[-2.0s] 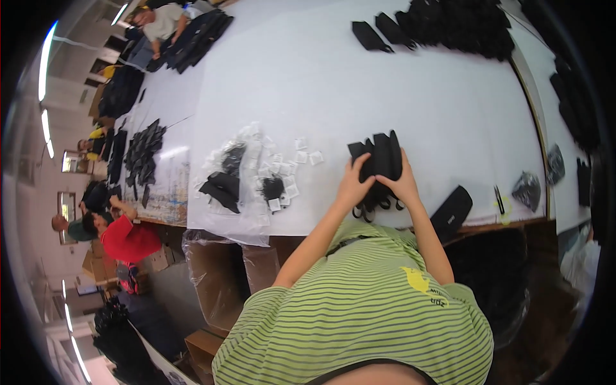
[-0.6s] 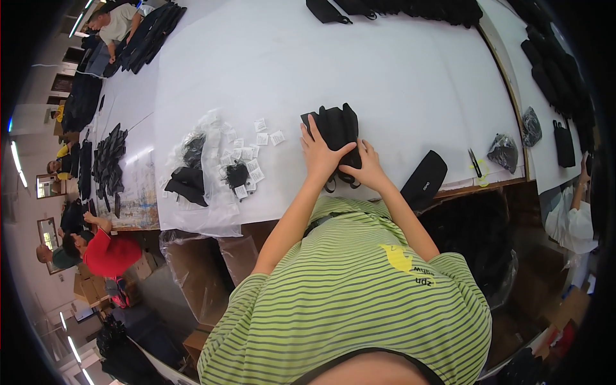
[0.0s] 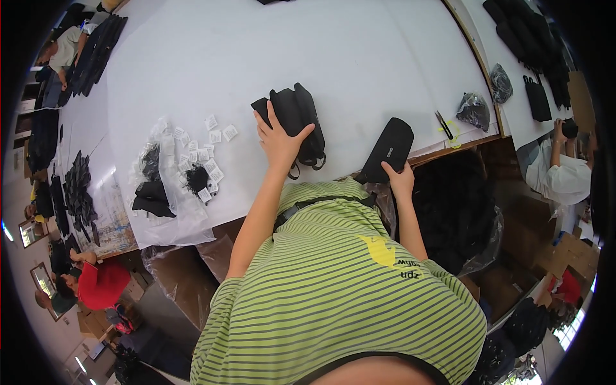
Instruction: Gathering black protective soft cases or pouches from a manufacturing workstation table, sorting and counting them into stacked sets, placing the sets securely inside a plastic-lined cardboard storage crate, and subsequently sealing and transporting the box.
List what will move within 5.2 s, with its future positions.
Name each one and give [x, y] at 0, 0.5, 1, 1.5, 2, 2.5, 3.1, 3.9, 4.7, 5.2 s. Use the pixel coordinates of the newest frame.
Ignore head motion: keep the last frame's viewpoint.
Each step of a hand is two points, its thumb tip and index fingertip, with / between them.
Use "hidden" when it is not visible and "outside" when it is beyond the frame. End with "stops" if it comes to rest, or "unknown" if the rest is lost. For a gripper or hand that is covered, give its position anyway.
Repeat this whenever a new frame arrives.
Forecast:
stack of black pouches: [293, 123] [295, 122] [290, 122] [294, 123] [292, 121] [294, 125] [295, 129] [301, 124] [305, 119] [293, 119]
black zip pouch: [388, 150] [324, 117] [321, 119] hidden hidden hidden hidden hidden hidden hidden
black zip pouch: outside outside outside outside outside outside outside [326, 21] [369, 107] [369, 111]
black zip pouch: outside outside outside outside outside outside outside [311, 29] [350, 111] [340, 116]
left hand: [314, 127]/[268, 102] [306, 130]/[274, 104] [319, 135]/[326, 114] [324, 145]/[332, 122] [324, 145]/[332, 123] unknown
right hand: [383, 161]/[394, 161] [327, 125]/[335, 116] [322, 133]/[328, 118] outside outside [264, 9]/outside [273, 10]/outside [329, 43]/[332, 35] [351, 139]/[360, 125] [381, 119]/[390, 114]

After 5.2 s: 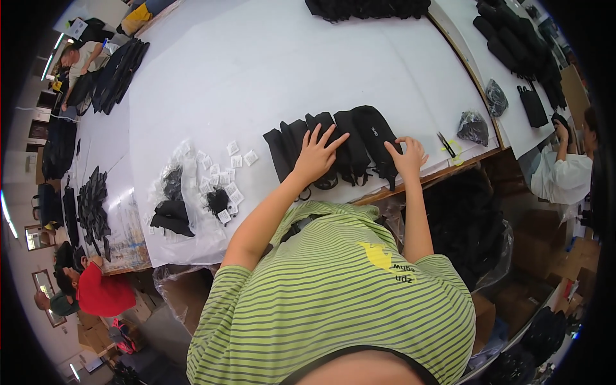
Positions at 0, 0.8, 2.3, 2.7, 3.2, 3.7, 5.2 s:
stack of black pouches: [308, 146] [309, 149] [324, 145] [322, 147] [319, 156] [318, 151] [324, 150]
black zip pouch: [376, 138] [380, 140] [370, 149] hidden hidden hidden hidden
black zip pouch: hidden hidden hidden hidden [317, 3] outside [344, 96]
black zip pouch: hidden hidden hidden hidden hidden [337, 4] [386, 93]
black zip pouch: hidden hidden hidden hidden outside outside [415, 91]
left hand: [334, 152]/[347, 136] [333, 152]/[344, 132] [368, 146]/[373, 123] [366, 156]/[372, 140] [368, 166]/[372, 150] [369, 160]/[374, 146] [374, 157]/[382, 141]
right hand: [388, 144]/[396, 139] [352, 145]/[351, 129] [378, 156]/[383, 133] [373, 63]/[371, 61] [324, 6]/outside [345, 15]/[355, 2] [358, 108]/[353, 88]

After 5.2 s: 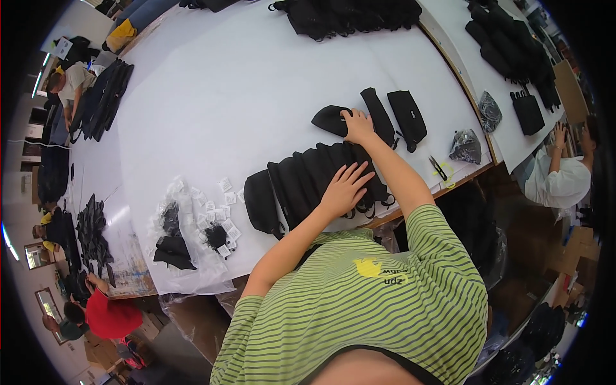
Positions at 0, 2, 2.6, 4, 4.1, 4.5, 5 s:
stack of black pouches: [316, 185] [318, 181] [309, 183] [305, 191] [304, 194] [245, 250] [189, 351]
black zip pouch: [333, 120] [366, 161] hidden hidden hidden hidden hidden
left hand: [366, 189]/[373, 172] [286, 191]/[276, 188] [300, 193]/[267, 186] [296, 186]/[284, 177] [295, 190]/[284, 180] [256, 233]/[246, 209] [211, 344]/[211, 337]
right hand: [348, 132]/[342, 112] [372, 152]/[370, 153] [347, 175]/[366, 150] [343, 169]/[347, 167] [340, 175]/[345, 172] [322, 190]/[329, 174] [199, 318]/[194, 303]

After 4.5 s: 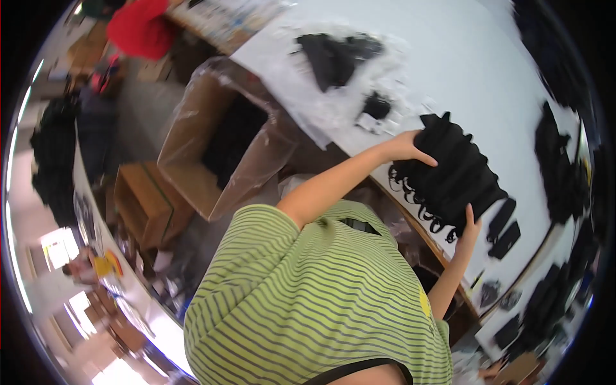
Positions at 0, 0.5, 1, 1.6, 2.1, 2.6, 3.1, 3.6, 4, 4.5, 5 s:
stack of black pouches: [449, 173] [182, 133] [200, 153] [206, 154] [189, 153] hidden hidden hidden hidden hidden hidden
black zip pouch: hidden hidden hidden hidden hidden hidden [556, 124] [556, 124] [547, 112] [548, 96] [516, 176]
black zip pouch: hidden hidden hidden hidden hidden hidden hidden hidden [530, 120] [533, 120] [519, 151]
left hand: [434, 165]/[434, 141] [203, 151]/[207, 145] [198, 163]/[200, 166] [209, 161]/[197, 162] [219, 164]/[226, 169] outside unknown
right hand: [468, 204]/[470, 200] [238, 121]/[251, 107] [208, 142]/[214, 138] [214, 147]/[209, 134] [243, 158]/[233, 145] [372, 165]/[366, 149] [483, 233]/[484, 228] [519, 160]/[518, 156] [525, 155]/[525, 152] [528, 153]/[527, 149] [531, 160]/[531, 156]

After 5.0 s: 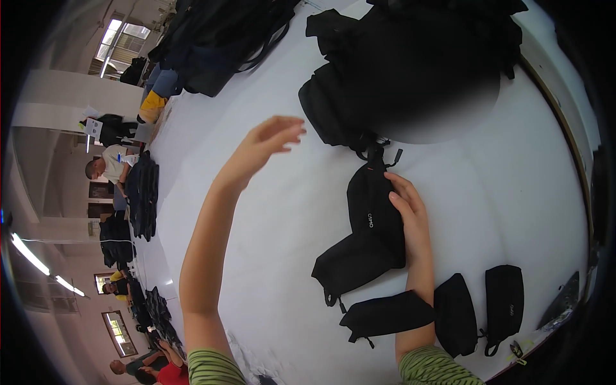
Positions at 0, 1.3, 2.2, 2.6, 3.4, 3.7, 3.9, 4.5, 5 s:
black zip pouch: [387, 314] [332, 342] outside [315, 370] [331, 360] [335, 358] [328, 361] [328, 363] [325, 369]
black zip pouch: [354, 263] [357, 335] [345, 335] [367, 344] [372, 341] [359, 334] [349, 342] [348, 352] [342, 359]
black zip pouch: hidden [386, 311] [377, 310] [377, 310] [377, 310] [377, 310] [377, 310] [362, 313] outside
black zip pouch: [375, 207] [319, 284] stops
left hand: [298, 125]/[301, 125] [329, 370]/[314, 365] outside outside/[298, 376] [319, 374]/[315, 362] [332, 375]/[324, 359] [344, 384]/[318, 363] outside/[319, 364] outside/[309, 371]
right hand: [392, 192]/[386, 175] [372, 272]/[365, 238] [319, 354]/[320, 342] [334, 372]/[342, 366] [364, 383]/[371, 360] [354, 361]/[352, 345] [352, 364]/[351, 347] [376, 303]/[387, 282] [367, 372]/[361, 359]

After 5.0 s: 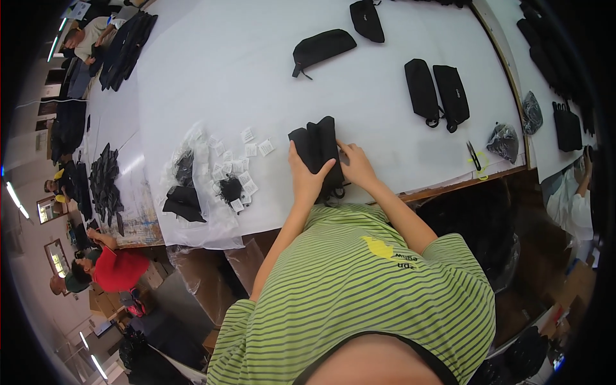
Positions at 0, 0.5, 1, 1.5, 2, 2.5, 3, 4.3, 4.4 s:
black zip pouch: [421, 90] [417, 75] [342, 146] [344, 153] [345, 153] hidden hidden hidden hidden
black zip pouch: [450, 94] [450, 94] [450, 94] [450, 94] [393, 121] [362, 144] [358, 145] hidden hidden
black zip pouch: [329, 149] [328, 148] [327, 147] [329, 146] [328, 146] [332, 137] [329, 137] [330, 147] [331, 144]
black zip pouch: [322, 47] [322, 47] [322, 47] [322, 47] [322, 47] [322, 47] [319, 51] [371, 137] [367, 137]
right hand: [342, 161]/[338, 140] [411, 88]/[423, 71] [348, 146]/[354, 128] [396, 117]/[399, 101] [392, 135]/[398, 117] [361, 171]/[367, 140] [325, 55]/[313, 34] [373, 159]/[378, 130] [369, 161]/[374, 130]

